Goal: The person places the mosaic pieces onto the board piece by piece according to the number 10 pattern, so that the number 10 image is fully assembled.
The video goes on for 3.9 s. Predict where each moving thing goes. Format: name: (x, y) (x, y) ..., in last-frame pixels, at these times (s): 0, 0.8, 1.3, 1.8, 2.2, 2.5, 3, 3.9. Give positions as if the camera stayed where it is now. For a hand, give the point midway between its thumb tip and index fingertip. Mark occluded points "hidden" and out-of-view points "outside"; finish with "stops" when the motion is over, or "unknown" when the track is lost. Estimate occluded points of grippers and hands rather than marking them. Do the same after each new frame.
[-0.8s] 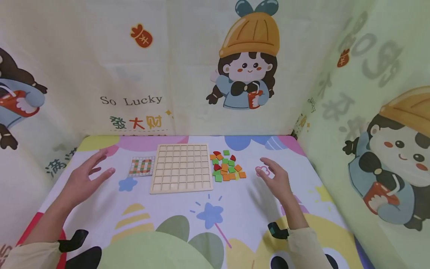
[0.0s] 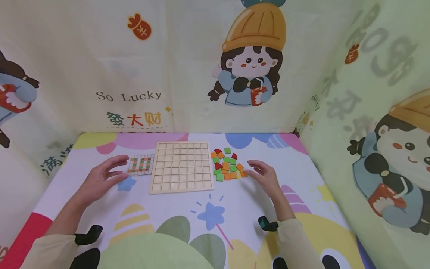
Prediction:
orange square mosaic tile: (244, 174) (244, 174) (244, 174) (243, 173) (244, 174) (243, 173) (235, 171) (208, 176)
left hand: (126, 166) (143, 178) (148, 182) stops
right hand: (248, 168) (247, 173) (244, 174) (244, 175) (245, 177) (243, 176) (235, 173) (207, 178)

